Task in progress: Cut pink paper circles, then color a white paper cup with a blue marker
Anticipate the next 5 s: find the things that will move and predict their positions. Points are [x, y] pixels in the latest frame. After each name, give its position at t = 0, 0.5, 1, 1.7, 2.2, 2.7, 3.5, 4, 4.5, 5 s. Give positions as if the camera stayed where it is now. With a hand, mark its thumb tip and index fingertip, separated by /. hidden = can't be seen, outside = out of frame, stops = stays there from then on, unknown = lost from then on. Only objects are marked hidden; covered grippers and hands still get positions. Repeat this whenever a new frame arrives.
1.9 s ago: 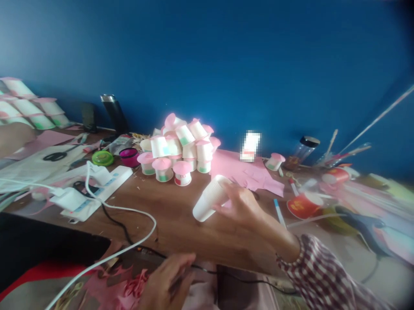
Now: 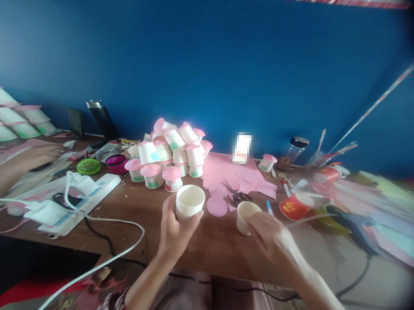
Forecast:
stack of white paper cups: [190, 203] [153, 188] [121, 184] stops
white paper cup: hidden hidden hidden hidden hidden [239, 209] [209, 180] [213, 182] [205, 179] [206, 179]
white paper cup: [248, 217] [247, 217] [246, 218] [248, 219] [248, 215] [247, 207] [265, 216] [258, 208] [259, 198] [261, 195]
left hand: [199, 210]/[180, 192] [171, 190]/[134, 184] [178, 216]/[151, 204] [169, 197]/[147, 191] [250, 235]/[241, 194] [249, 226]/[247, 197] [212, 180]/[202, 173] [208, 177]/[208, 175] [196, 173]/[206, 172] [198, 174]/[206, 172]
right hand: [254, 223]/[248, 224] [249, 227]/[246, 211] [255, 228]/[251, 214] [257, 232]/[253, 217] [262, 226]/[253, 219] [251, 219]/[253, 223] [269, 220]/[265, 218] [262, 217]/[257, 211] [267, 206]/[261, 204] [266, 199]/[261, 197]

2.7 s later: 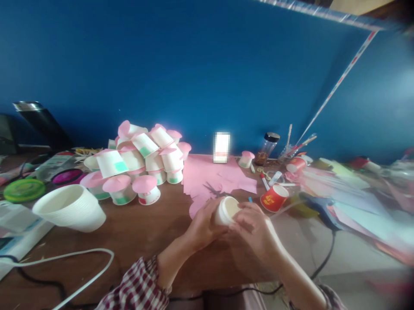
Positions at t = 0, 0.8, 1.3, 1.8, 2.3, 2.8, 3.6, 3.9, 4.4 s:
white paper cup: [221, 214] [187, 187] [192, 189] [183, 186] [184, 186] [181, 185] [175, 182] [174, 183] [181, 180]
white paper cup: [230, 209] [248, 214] [241, 207] [241, 197] [243, 193] [244, 191] stops
left hand: [233, 230]/[228, 199] [191, 187]/[179, 179] [186, 184]/[186, 181] [172, 181]/[184, 178] [174, 181]/[184, 177] [170, 180]/[180, 176] [164, 180]/[174, 174] [164, 180]/[174, 173] [173, 181]/[176, 176]
right hand: [234, 222]/[236, 226] [252, 219]/[248, 217] [245, 217]/[240, 212] [248, 205]/[243, 204] [247, 197]/[243, 196] [240, 194]/[236, 184] [213, 227]/[210, 217] [208, 224]/[206, 219] [205, 225]/[208, 226]

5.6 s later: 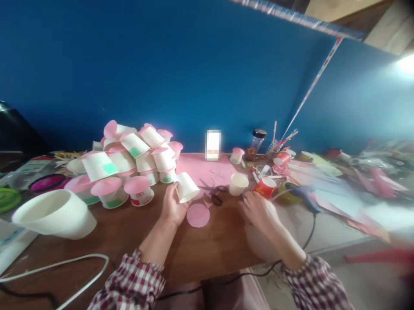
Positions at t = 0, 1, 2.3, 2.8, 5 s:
white paper cup: [186, 188] [196, 207] [219, 227] [219, 227] [202, 176]
white and blue marker: hidden [255, 229] [269, 271] [255, 248] [237, 183]
blue marker cap: hidden [243, 209] [193, 272] [241, 260] hidden
left hand: [179, 182]/[183, 180] [198, 211]/[195, 194] [187, 264]/[191, 255] [243, 261]/[236, 261] [197, 175]/[203, 175]
right hand: [242, 202]/[243, 200] [252, 224]/[251, 222] [269, 267]/[255, 270] [241, 257]/[238, 256] [229, 183]/[227, 178]

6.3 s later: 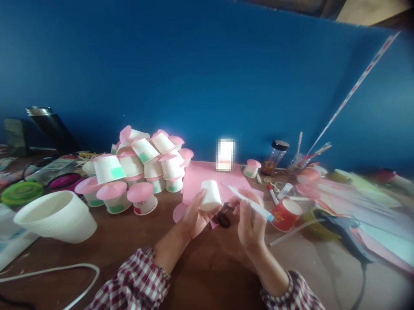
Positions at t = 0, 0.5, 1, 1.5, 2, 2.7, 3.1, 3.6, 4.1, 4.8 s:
white and blue marker: [251, 204] [245, 204] [242, 204] [241, 204] [239, 203] [237, 203] [240, 202] [240, 203] [241, 202] [244, 200]
right hand: [244, 200]/[235, 199] [234, 205]/[230, 205] [231, 205]/[227, 202] [230, 203]/[226, 199] [229, 204]/[226, 199] [228, 206]/[226, 205] [232, 203]/[227, 202] [230, 203]/[226, 201] [231, 202]/[228, 200] [235, 200]/[232, 198]

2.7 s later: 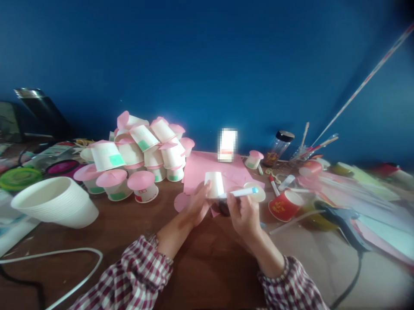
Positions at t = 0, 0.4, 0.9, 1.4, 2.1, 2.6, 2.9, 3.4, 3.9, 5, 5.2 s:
white and blue marker: [240, 193] [243, 192] [243, 193] [244, 192] [247, 190] [247, 190] [247, 191] [246, 191] [250, 191] [240, 197] [241, 196]
right hand: [230, 195]/[228, 195] [234, 193]/[230, 191] [233, 193]/[229, 191] [234, 192]/[230, 190] [237, 190]/[234, 188] [238, 190]/[235, 188] [238, 190]/[234, 191] [238, 191]/[236, 196] [241, 192]/[237, 192] [231, 196]/[227, 193] [231, 195]/[226, 193]

